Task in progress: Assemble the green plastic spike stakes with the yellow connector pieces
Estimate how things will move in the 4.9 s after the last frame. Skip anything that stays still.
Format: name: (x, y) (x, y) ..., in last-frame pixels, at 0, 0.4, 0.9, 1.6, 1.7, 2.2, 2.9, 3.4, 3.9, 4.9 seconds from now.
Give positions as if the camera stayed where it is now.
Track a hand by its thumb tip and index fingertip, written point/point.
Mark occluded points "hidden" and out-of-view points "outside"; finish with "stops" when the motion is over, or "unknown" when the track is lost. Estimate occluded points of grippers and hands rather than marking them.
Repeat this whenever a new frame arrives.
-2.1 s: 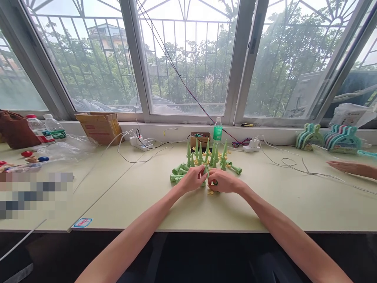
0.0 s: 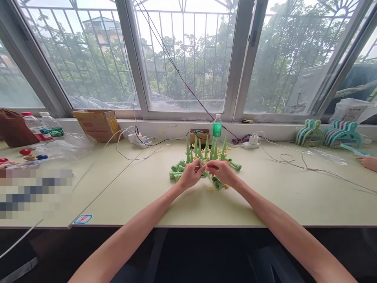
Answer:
right hand: (207, 168)/(207, 171) (207, 168)/(208, 172) (208, 168)/(208, 173) (207, 169)/(207, 167) (206, 170)/(206, 167) (207, 166)/(211, 172) (210, 165)/(217, 172) (207, 167)/(206, 164) (208, 166)/(211, 172) (211, 163)/(215, 171)

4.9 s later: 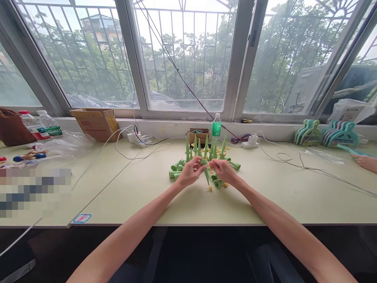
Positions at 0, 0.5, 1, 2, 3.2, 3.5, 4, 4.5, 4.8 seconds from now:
green plastic spike stake: (206, 168) (205, 162) (205, 166) (206, 165) (204, 163) (205, 163) (204, 160) (203, 160) (201, 159)
left hand: (207, 166)/(204, 162) (202, 158)/(201, 163) (204, 159)/(203, 173) (205, 160)/(205, 162) (201, 156)/(206, 177) (202, 158)/(208, 175) (209, 165)/(203, 167) (209, 168)/(204, 167) (208, 166)/(206, 164)

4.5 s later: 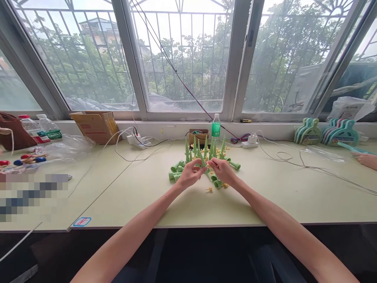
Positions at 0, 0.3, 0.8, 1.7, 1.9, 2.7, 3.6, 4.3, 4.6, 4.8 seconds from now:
green plastic spike stake: (203, 161) (200, 159) (201, 158) (203, 163) (203, 161) (203, 166) (202, 172) (204, 175) stops
small yellow connector piece: (207, 164) (206, 163) (206, 163) (207, 163) (207, 162) (207, 165) (206, 171) stops
left hand: (209, 169)/(204, 168) (208, 167)/(206, 165) (207, 166)/(205, 163) (207, 167)/(207, 164) (207, 167)/(207, 166) (205, 169)/(205, 169) (203, 175)/(206, 171) (201, 177)/(207, 172) stops
right hand: (209, 161)/(215, 169) (209, 161)/(214, 169) (207, 163)/(209, 168) (210, 163)/(213, 169) (209, 164)/(212, 170) (209, 165)/(210, 170) (209, 169)/(210, 176) stops

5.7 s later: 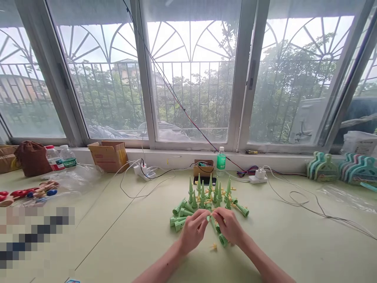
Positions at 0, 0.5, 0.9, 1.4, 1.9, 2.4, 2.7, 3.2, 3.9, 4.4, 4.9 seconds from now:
green plastic spike stake: (208, 218) (209, 217) (209, 216) (211, 207) (211, 210) (214, 206) (214, 212) (214, 212) (211, 208) (214, 210) (212, 207)
small yellow connector piece: (211, 214) (212, 213) (211, 212) (213, 202) (215, 206) (219, 204) (218, 207) stops
left hand: (206, 220)/(212, 216) (206, 218)/(213, 214) (207, 217)/(213, 213) (210, 214)/(214, 210) (212, 214)/(214, 207) (211, 205)/(210, 200) (213, 206)/(213, 203) (215, 212)/(212, 200) (207, 201)/(214, 225) (212, 204)/(216, 219) (217, 214)/(214, 206)
right hand: (215, 213)/(217, 223) (214, 212)/(217, 221) (214, 212)/(216, 220) (215, 209)/(218, 217) (216, 206)/(222, 215) (220, 204)/(222, 210) (219, 205)/(220, 211) (219, 205)/(225, 214) (218, 207)/(219, 212) (220, 206)/(221, 212) (219, 205)/(223, 213)

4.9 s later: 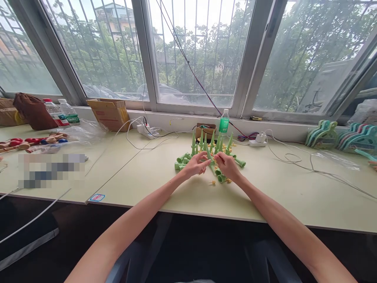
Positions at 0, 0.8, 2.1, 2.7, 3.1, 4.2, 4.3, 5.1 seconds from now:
left hand: (213, 161)/(211, 157) (213, 161)/(210, 160) (207, 153)/(206, 152) (211, 156)/(209, 154) (211, 161)/(209, 151) (205, 150)/(210, 169) (205, 150)/(211, 168) (212, 159)/(212, 155)

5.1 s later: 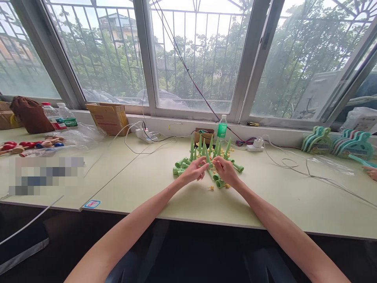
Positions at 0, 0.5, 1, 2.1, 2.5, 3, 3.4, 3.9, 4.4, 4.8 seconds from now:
left hand: (211, 164)/(211, 160) (209, 166)/(213, 160) (208, 162)/(207, 158) (210, 164)/(208, 165) (209, 161)/(208, 157) (205, 155)/(208, 172) (210, 163)/(209, 168) (212, 167)/(211, 163) (208, 158)/(207, 161) (211, 165)/(208, 161)

